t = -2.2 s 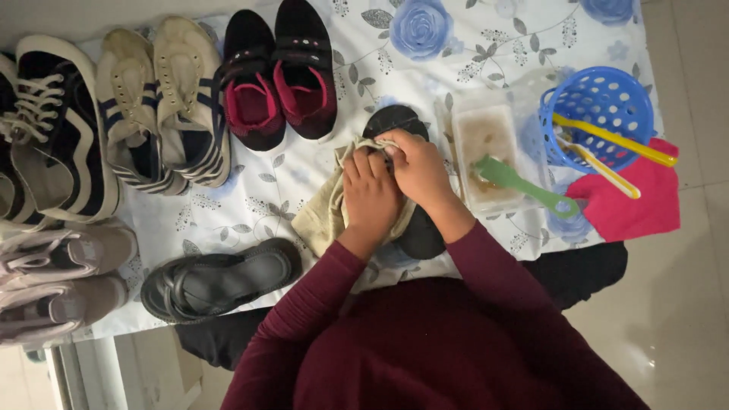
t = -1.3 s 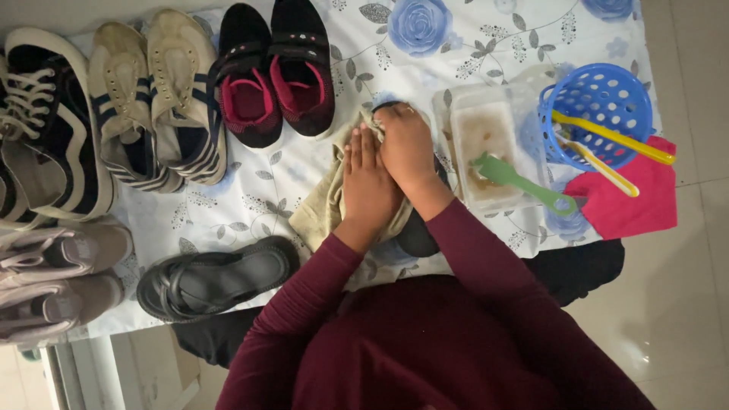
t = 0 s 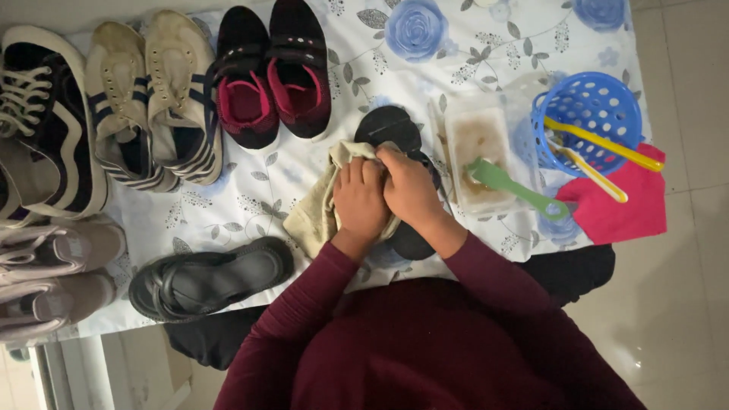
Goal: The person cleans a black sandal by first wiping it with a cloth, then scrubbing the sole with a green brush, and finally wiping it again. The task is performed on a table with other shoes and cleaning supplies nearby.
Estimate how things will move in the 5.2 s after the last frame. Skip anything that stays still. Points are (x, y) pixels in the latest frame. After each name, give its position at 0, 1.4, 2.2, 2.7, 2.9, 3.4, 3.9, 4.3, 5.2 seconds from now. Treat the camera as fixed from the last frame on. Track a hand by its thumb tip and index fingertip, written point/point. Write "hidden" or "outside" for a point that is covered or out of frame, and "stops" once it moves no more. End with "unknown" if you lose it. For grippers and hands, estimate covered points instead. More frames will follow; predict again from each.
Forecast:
left hand: (385, 172)/(374, 176) (313, 195)/(310, 167) (346, 212)/(342, 188) (506, 217)/(478, 167) (503, 215)/(472, 164) (502, 215)/(473, 163) stops
right hand: (389, 167)/(373, 155) (337, 200)/(331, 183) (358, 232)/(341, 201) (499, 211)/(503, 179) (514, 217)/(510, 189) (533, 223)/(527, 194) (516, 218)/(518, 204) (540, 223)/(534, 187) (516, 227)/(501, 206)

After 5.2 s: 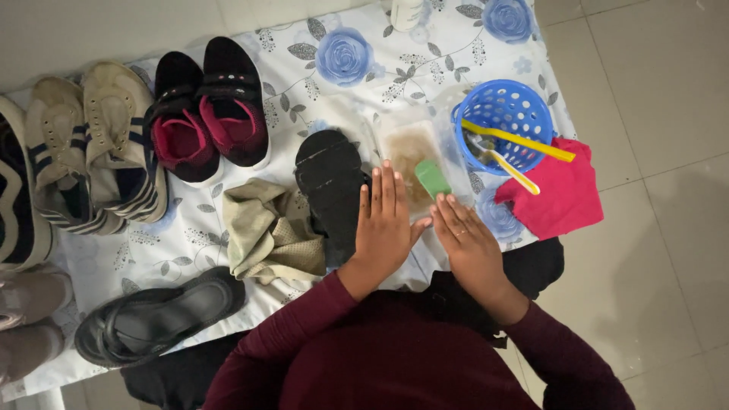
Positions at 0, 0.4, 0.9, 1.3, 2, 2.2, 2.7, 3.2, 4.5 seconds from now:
green scrub brush: (441, 192) (445, 187) (358, 203) (339, 186) (332, 170) (322, 165) (311, 162) (311, 155) (334, 146)
left hand: (433, 220)/(398, 173) (429, 226)/(394, 175) (384, 239)/(349, 195) (370, 235)/(345, 193) (379, 235)/(347, 194) stops
right hand: (450, 227)/(431, 208) (464, 223)/(461, 188) (387, 234)/(369, 186) (361, 234)/(344, 181) (363, 186)/(341, 142) (375, 179)/(330, 147) (356, 182)/(321, 148) (361, 189)/(320, 147) (363, 173)/(348, 142)

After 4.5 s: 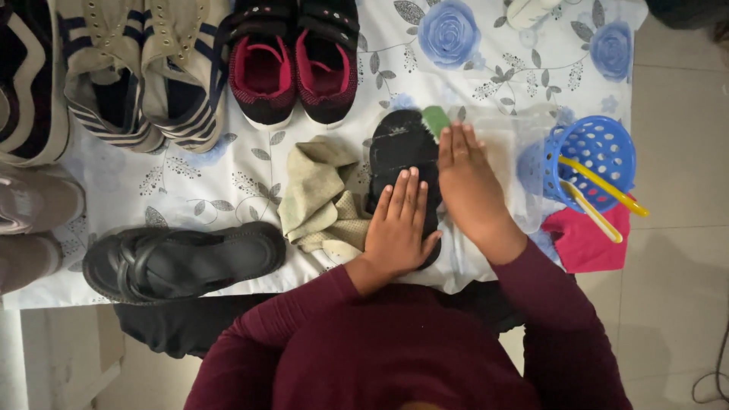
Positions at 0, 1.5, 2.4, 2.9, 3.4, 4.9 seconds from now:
green scrub brush: (442, 132) (417, 132) (412, 146) (408, 157) (417, 161) (413, 156)
right hand: (449, 166)/(445, 130) (448, 165)/(419, 127) (453, 159)/(410, 147) (451, 181)/(403, 162) (459, 169)/(416, 161) (440, 181)/(415, 158)

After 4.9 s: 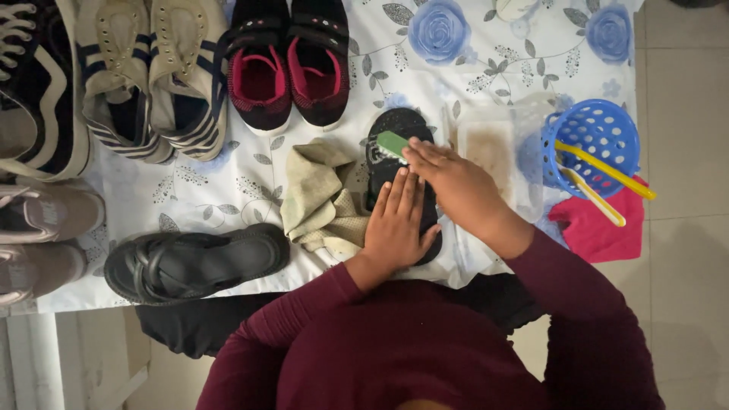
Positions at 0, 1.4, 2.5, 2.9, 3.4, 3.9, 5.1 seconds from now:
green scrub brush: (406, 151) (410, 148) (429, 163) (440, 147) (438, 144) (425, 136) (416, 139)
right hand: (434, 175)/(408, 153) (429, 169)/(408, 153) (444, 188)/(427, 166) (452, 183)/(435, 151) (449, 184)/(434, 146) (420, 183)/(421, 139) (421, 181)/(410, 143)

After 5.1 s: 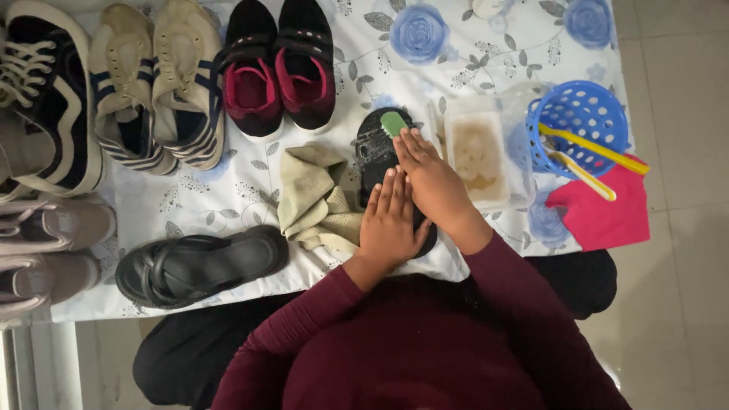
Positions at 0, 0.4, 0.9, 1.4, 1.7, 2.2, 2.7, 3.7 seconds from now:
green scrub brush: (401, 136) (405, 155) (403, 144) (376, 153) (395, 149) (390, 152) (396, 149) (407, 141)
right hand: (410, 177)/(395, 140) (432, 203)/(404, 163) (450, 158)/(399, 155) (418, 162)/(373, 167) (436, 162)/(399, 163) (426, 161)/(390, 164) (421, 176)/(396, 154) (416, 177)/(402, 145)

